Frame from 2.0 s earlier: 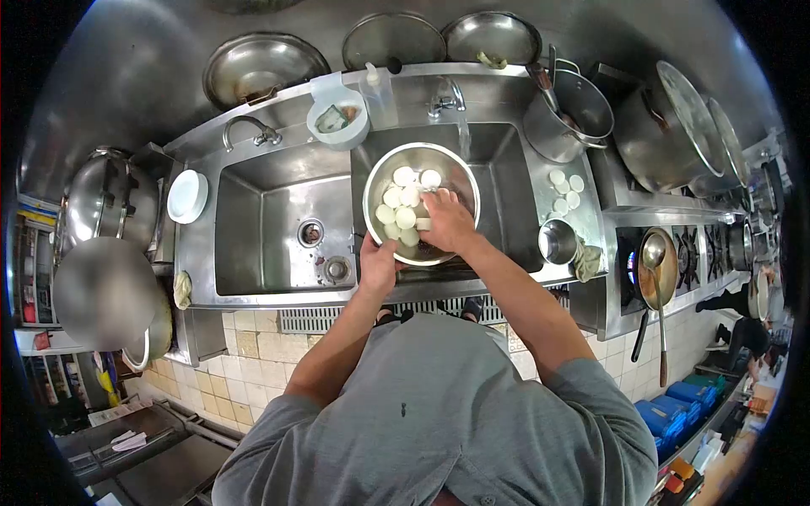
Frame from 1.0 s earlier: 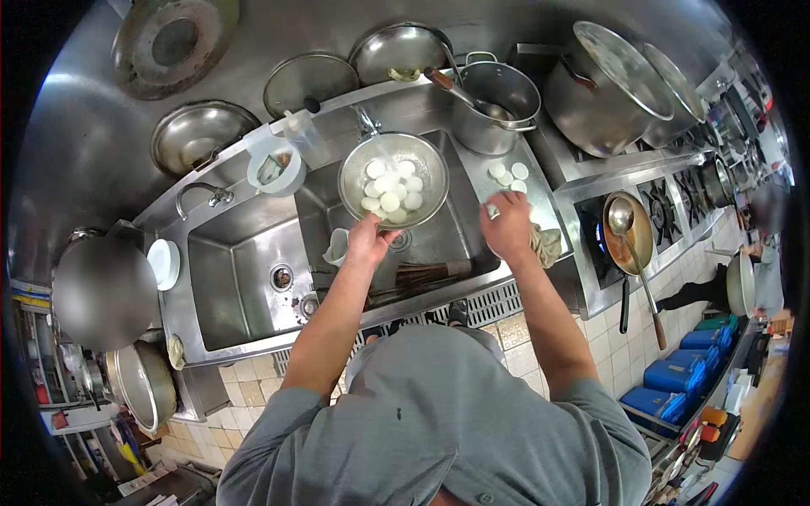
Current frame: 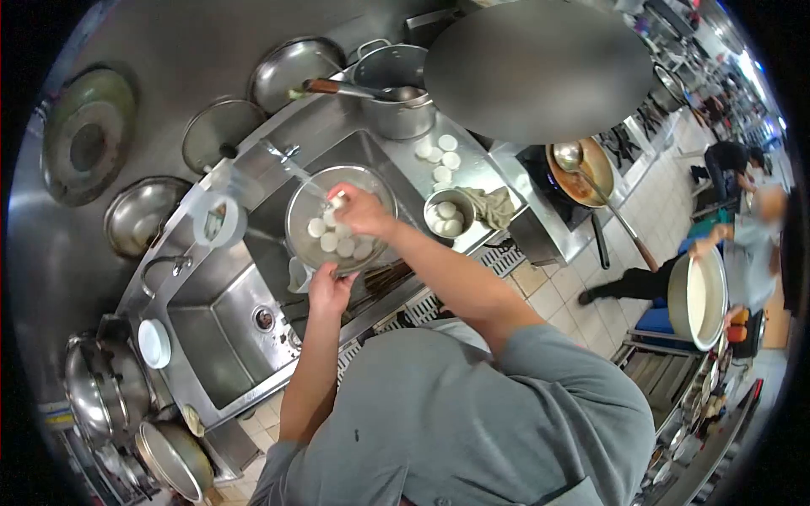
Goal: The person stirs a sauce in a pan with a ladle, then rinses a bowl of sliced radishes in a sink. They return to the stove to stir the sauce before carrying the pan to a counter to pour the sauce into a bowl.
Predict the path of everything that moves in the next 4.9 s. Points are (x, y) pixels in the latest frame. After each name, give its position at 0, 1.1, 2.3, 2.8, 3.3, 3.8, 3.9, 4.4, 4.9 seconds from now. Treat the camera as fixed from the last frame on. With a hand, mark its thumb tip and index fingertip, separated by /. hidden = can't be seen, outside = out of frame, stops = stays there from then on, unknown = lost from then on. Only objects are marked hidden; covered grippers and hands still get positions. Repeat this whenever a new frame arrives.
steel colander: (340, 219) (339, 219) (378, 192) (392, 168) (397, 170) (413, 171) (419, 172) (322, 212) (377, 234)
small steel bowl: (448, 214) (448, 214) (448, 214) (448, 214) hidden hidden hidden (448, 217) (421, 242)
left hand: (332, 260)/(335, 249) (319, 261)/(320, 251) (359, 234)/(349, 220) (383, 207)/(365, 184) (389, 212)/(374, 189) (395, 217)/(370, 182) (397, 215)/(372, 177) (332, 237)/(323, 230) (391, 209)/(408, 220)
right hand: (336, 215)/(331, 199) (339, 224)/(335, 218) (380, 240)/(380, 224) (441, 217)/(442, 202) (429, 200)/(433, 178) (417, 204)/(418, 183) (422, 205)/(425, 187) (450, 205)/(452, 191) (454, 163)/(451, 148)

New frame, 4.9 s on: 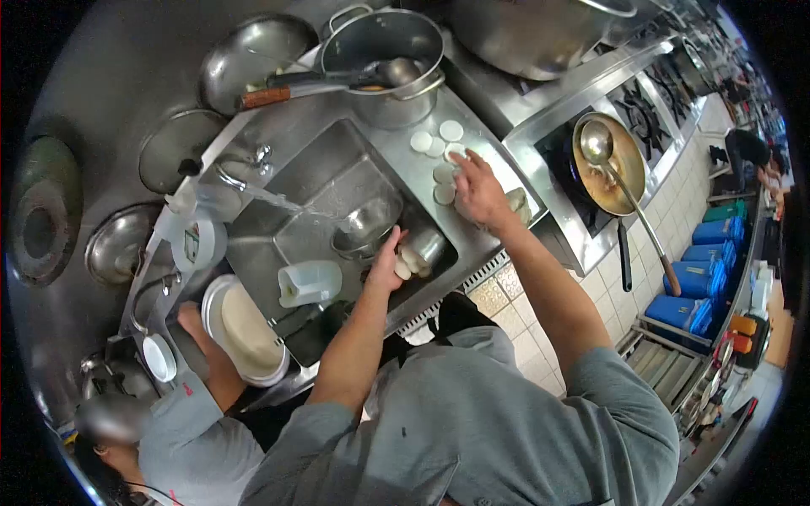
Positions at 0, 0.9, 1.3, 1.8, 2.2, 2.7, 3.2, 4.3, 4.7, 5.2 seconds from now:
small steel bowl: (420, 250) (426, 249) (427, 251) (467, 243) (470, 236) stops
white radish slice: hidden (408, 288) hidden hidden hidden (441, 318) (441, 318) (435, 358) (291, 191) (381, 225)
left hand: (384, 216)/(406, 224) (391, 226)/(413, 233) (394, 242)/(406, 235) (452, 234)/(445, 220) (408, 240)/(410, 234) (396, 334)/(388, 300) (371, 329)/(363, 297) (388, 340)/(396, 331) (287, 165)/(289, 173) (385, 223)/(379, 215)
right hand: (459, 167)/(455, 146) (455, 233)/(454, 220) (448, 239)/(453, 231) (540, 216)/(536, 214) (546, 305)/(544, 301) (496, 350)/(500, 345) (455, 344)/(464, 336) (431, 359)/(438, 350) (502, 366)/(511, 349) (668, 254)/(678, 245)

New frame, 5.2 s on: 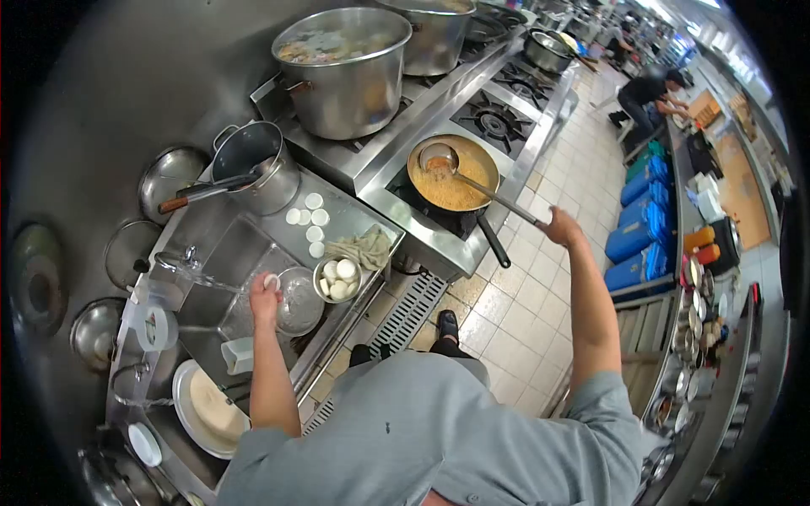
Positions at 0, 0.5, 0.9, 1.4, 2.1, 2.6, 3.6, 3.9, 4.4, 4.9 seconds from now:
long steel ladle with wooden handle: (489, 192) (504, 186) (501, 207) (505, 218) (668, 265) (707, 298) (718, 294) (683, 247) (508, 205) (506, 201)
white radish slice: (271, 282) (336, 277) hidden hidden hidden hidden hidden hidden hidden hidden
left hand: (275, 281)/(271, 277) (342, 273)/(321, 266) (346, 262)/(321, 261) (463, 260)/(443, 248) (607, 250)/(602, 251) (639, 246)/(632, 246) (620, 243)/(610, 242) (586, 256)/(579, 256) (440, 410)/(444, 414) (418, 400)/(413, 402)
right hand: (542, 218)/(552, 204) (546, 230)/(542, 217) (537, 231)/(539, 235) (545, 258)/(541, 240) (677, 295)/(673, 296) (701, 315)/(703, 314) (715, 311)/(715, 312) (688, 276)/(682, 269) (550, 227)/(547, 226) (535, 219)/(534, 217)

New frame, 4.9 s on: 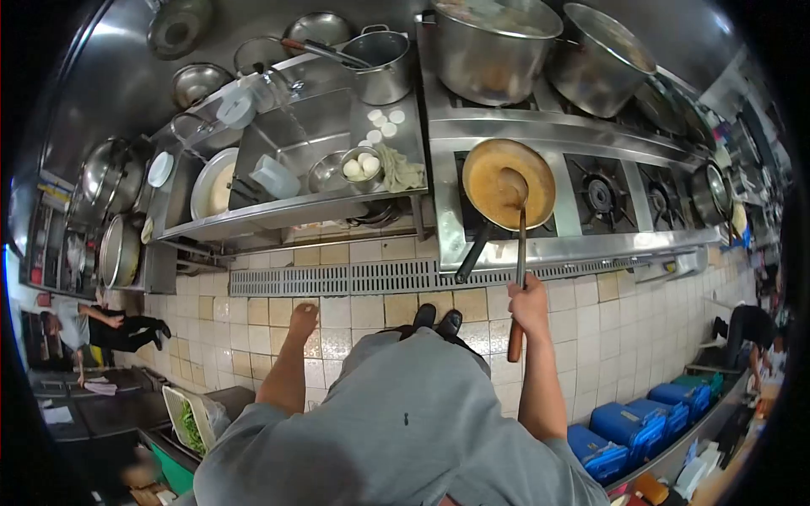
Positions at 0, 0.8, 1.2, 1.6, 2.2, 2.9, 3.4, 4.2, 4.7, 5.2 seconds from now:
long steel ladle with wooden handle: (521, 240) (472, 221) (456, 198) (471, 214) (460, 193) (461, 197) (453, 192) (463, 200) (478, 191) (488, 196)
white radish slice: (364, 144) (364, 144) (355, 135) (358, 111) hidden hidden hidden hidden hidden hidden
left hand: (316, 304)/(314, 303) (362, 137)/(364, 123) (356, 143)/(362, 131) (363, 118)/(367, 106) (383, 124)/(384, 112) (381, 139)/(382, 127) (370, 136)/(374, 125) (368, 159)/(371, 144) (387, 121)/(403, 115) (376, 129)/(386, 123)
right hand: (518, 270)/(521, 268) (452, 248)/(457, 246) (428, 219)/(432, 222) (437, 230)/(448, 233) (428, 216)/(428, 219) (442, 220)/(437, 223) (436, 206)/(430, 210) (454, 225)/(450, 223) (455, 220)/(450, 222) (463, 221)/(463, 223)

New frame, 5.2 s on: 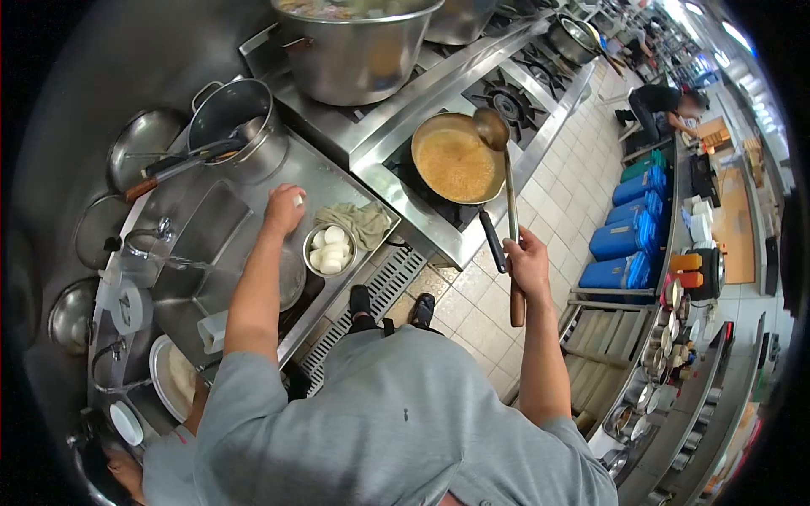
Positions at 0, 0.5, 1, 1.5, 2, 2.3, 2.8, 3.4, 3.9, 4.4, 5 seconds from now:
small steel bowl: (329, 249) (329, 249) (329, 249) (329, 249) (332, 239) (320, 226) stops
long steel ladle with wooden handle: (510, 200) (479, 216) (483, 219) (486, 217) (524, 202) (515, 199) (480, 210) (326, 244) (226, 288) (225, 286) (244, 278)
white radish slice: (299, 200) (194, 249) hidden hidden hidden hidden hidden hidden hidden hidden hidden
left hand: (300, 203)/(304, 190) (185, 239)/(191, 234) (190, 235)/(193, 237) (353, 251)/(345, 236) (353, 241)/(345, 222) (336, 218)/(324, 190) (168, 243)/(171, 243) (167, 253)/(169, 252) (208, 302)/(208, 302) (219, 249)/(220, 253) (217, 263)/(216, 273)
right hand: (509, 236)/(507, 236) (472, 238)/(472, 244) (481, 258)/(479, 255) (486, 244)/(484, 253) (523, 255)/(518, 240) (516, 260)/(515, 238) (487, 251)/(481, 253) (391, 307)/(377, 286) (244, 305)/(250, 303) (253, 310)/(260, 313) (264, 302)/(268, 297)

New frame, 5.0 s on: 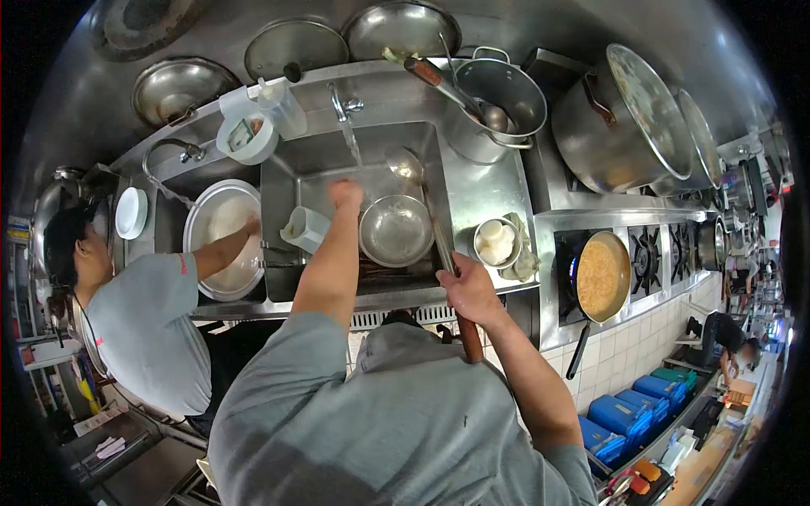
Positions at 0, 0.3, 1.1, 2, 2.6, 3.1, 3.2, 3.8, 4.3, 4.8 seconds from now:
long steel ladle with wooden handle: (438, 235) (422, 231) (424, 233) (437, 230) (443, 226) (454, 246) (450, 244) (623, 350) (625, 491) (613, 503)
left hand: (359, 178)/(348, 182) (392, 169)/(376, 169) (380, 165)/(372, 165) (381, 172)/(378, 167) (400, 182)/(400, 154) (395, 190)/(400, 189) (386, 194)/(390, 191) (377, 198)/(362, 188) (542, 303)/(522, 303) (594, 348)/(588, 354)
right hand: (441, 270)/(443, 267) (431, 273)/(435, 279) (431, 274)/(434, 280) (447, 277)/(443, 274) (449, 275)/(448, 272) (457, 277)/(455, 281) (455, 275)/(452, 272) (593, 401)/(603, 384) (614, 489)/(613, 490) (606, 504)/(603, 505)

